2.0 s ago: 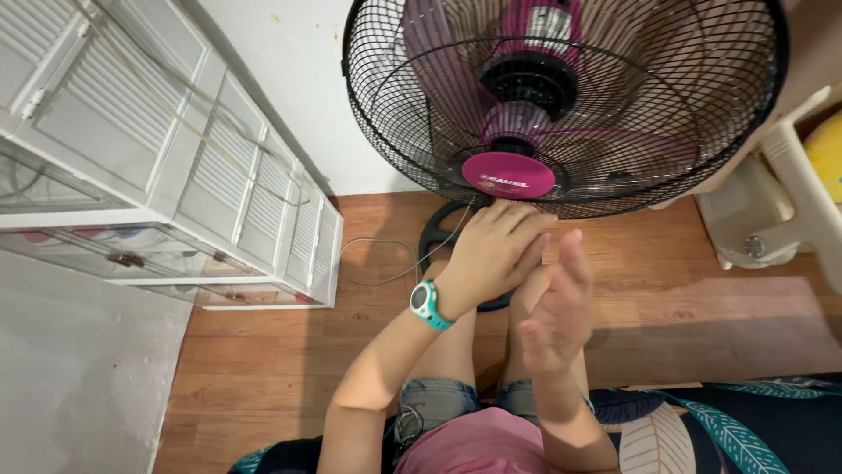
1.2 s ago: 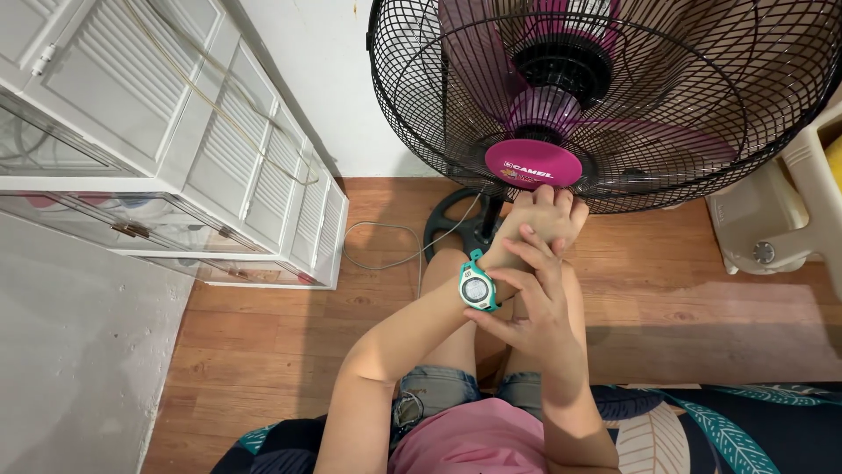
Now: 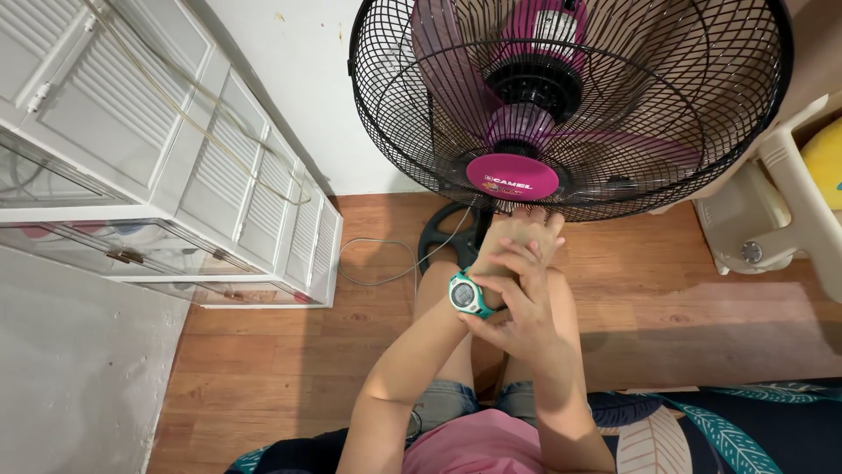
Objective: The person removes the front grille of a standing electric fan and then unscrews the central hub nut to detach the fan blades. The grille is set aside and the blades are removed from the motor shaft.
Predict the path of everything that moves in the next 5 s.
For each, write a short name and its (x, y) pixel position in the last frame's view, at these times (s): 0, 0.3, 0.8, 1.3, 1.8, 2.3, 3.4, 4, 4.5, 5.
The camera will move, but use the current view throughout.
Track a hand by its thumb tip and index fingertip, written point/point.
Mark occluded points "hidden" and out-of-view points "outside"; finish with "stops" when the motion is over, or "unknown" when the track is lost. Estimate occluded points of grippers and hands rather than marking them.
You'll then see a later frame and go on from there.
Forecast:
black wire front grille with pink badge: (537, 132) (537, 132) (537, 132) (537, 132) (537, 132) (537, 132) (559, 140) (556, 144) stops
left hand: (558, 241)/(545, 228) (556, 242)/(545, 229) (555, 241)/(546, 230) (554, 238)/(546, 229) (549, 236)/(545, 227) (396, 156)/(386, 143) (360, 147)/(353, 126) (351, 125)/(363, 132) (354, 126)/(366, 127) (345, 121)/(358, 122)
right hand: (462, 307)/(479, 282) (457, 313)/(486, 266) (460, 316)/(485, 272) (459, 315)/(484, 272) (484, 325)/(502, 279) (756, 242)/(759, 233) (772, 117)/(764, 112) (788, 103)/(769, 111) (779, 101)/(762, 95) (776, 105)/(753, 108)

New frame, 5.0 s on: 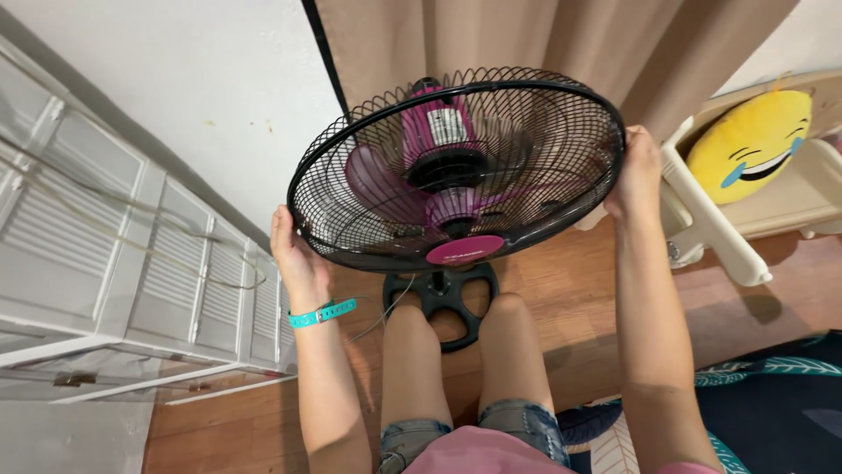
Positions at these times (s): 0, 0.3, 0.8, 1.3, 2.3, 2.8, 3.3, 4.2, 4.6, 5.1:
left hand: (279, 209)/(292, 207) (277, 208)/(292, 208) (278, 213)/(288, 211) (279, 219)/(287, 214) (375, 268)/(330, 246) stops
right hand: (636, 132)/(620, 136) (631, 129)/(622, 132) (626, 123)/(602, 131) (636, 123)/(615, 133) (540, 223)/(532, 216) (529, 222)/(522, 216) (527, 221)/(529, 215) (525, 222)/(519, 226) (524, 224)/(524, 224) (524, 219)/(525, 212)

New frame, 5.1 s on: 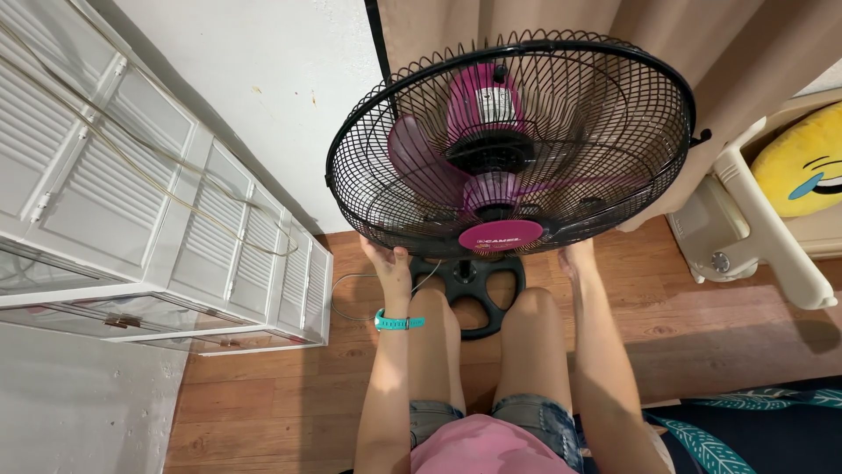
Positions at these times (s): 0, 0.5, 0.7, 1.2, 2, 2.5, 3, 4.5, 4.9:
black wire front grille with pink badge: (504, 182) (511, 179) (513, 174) (516, 176) (529, 168) (533, 163) (523, 171) (503, 185) (503, 182)
left hand: (399, 248)/(363, 223) (375, 239)/(375, 219) (426, 228)/(441, 218) (412, 221)/(435, 212) (421, 264)/(419, 263) (471, 267)/(456, 272) (329, 174)/(338, 182) (323, 170)/(336, 175) (324, 172)/(331, 179)
right hand: (560, 216)/(562, 208) (561, 214)/(566, 205) (558, 208)/(562, 199) (555, 208)/(560, 200) (566, 207)/(567, 203) (570, 211)/(573, 203) (568, 212)/(572, 203) (561, 233)/(555, 224) (560, 234)/(552, 222)

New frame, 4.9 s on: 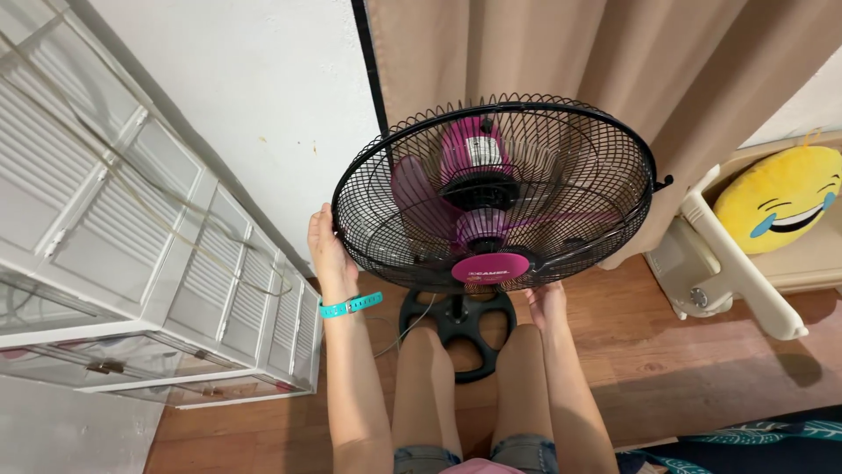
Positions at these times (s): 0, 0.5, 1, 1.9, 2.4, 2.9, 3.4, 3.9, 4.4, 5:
black wire front grille with pink badge: (491, 220) (491, 218) (495, 222) (490, 212) (536, 259) (733, 448) outside outside outside (735, 437)
left hand: (325, 210)/(331, 216) (324, 234)/(324, 225) (401, 264)/(336, 245) (390, 270)/(316, 243) (427, 309)/(361, 275) (521, 357)/(507, 320) (580, 388)/(577, 355) (598, 375)/(604, 384) (632, 458)/(624, 451) (595, 418)/(589, 391)
right hand: (546, 269)/(538, 258) (548, 270)/(536, 261) (569, 272)/(540, 262) (576, 260)/(546, 250) (614, 293)/(581, 279) (788, 471)/(716, 423) outside outside outside (632, 454)/(676, 426)

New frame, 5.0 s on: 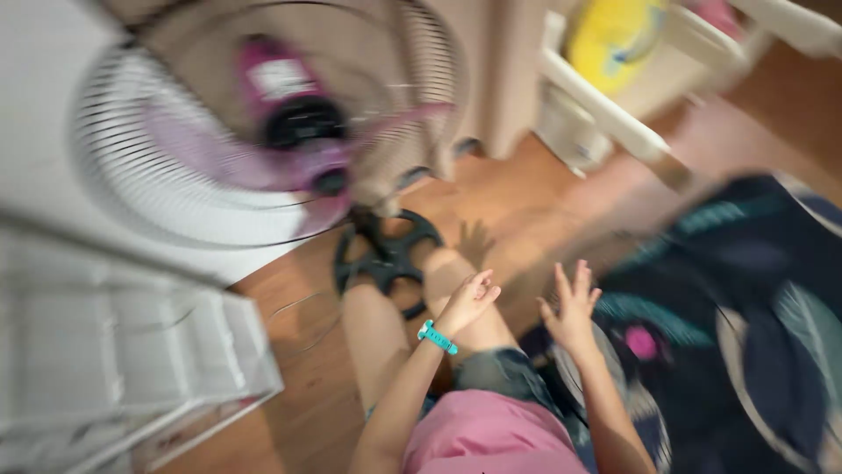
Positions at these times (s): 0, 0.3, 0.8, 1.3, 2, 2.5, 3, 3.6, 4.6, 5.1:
black hub nut: (329, 182) (329, 182) (276, 194) (296, 186) (293, 185) (304, 184) (295, 187) stops
translucent purple fan blades: (320, 163) (320, 163) (257, 174) (275, 166) (286, 166) (286, 164) (290, 166) stops
left hand: (500, 288)/(491, 267) (397, 243)/(391, 225) (293, 195)/(266, 174) (310, 188)/(283, 165) (313, 192)/(293, 172) (313, 192)/(298, 173) (316, 191)/(298, 173) (319, 193)/(297, 172) stops
right hand: (538, 299)/(559, 260) (436, 238)/(441, 208) (311, 200)/(315, 182) (319, 192)/(333, 174) (319, 193)/(333, 175) (326, 190)/(346, 184) (336, 187)/(348, 181) (326, 192)/(341, 183) (325, 202)/(345, 194) (326, 196)/(342, 191)

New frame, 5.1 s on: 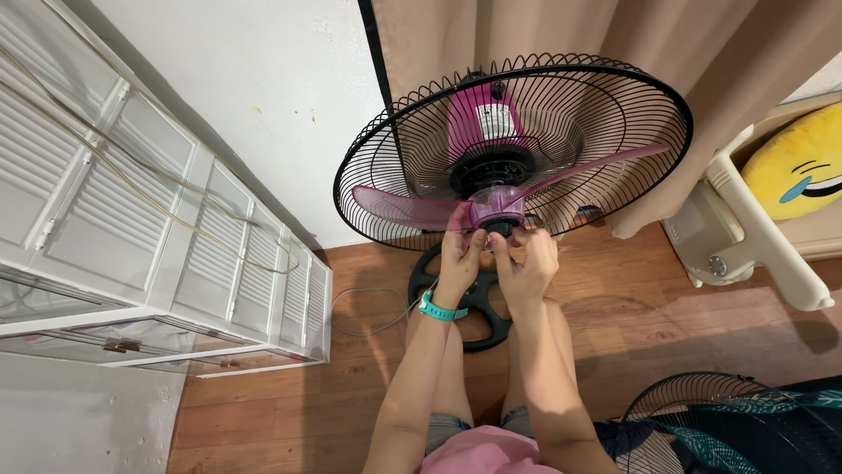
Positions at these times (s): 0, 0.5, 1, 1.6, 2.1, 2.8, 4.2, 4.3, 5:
right hand: (494, 234)/(511, 236) (491, 238)/(505, 230) (505, 228)/(512, 240) (488, 236)/(507, 228) (502, 231)/(505, 245) (495, 232)/(510, 228) (514, 227)/(512, 231) (506, 233)/(516, 229) (494, 236)/(506, 245)

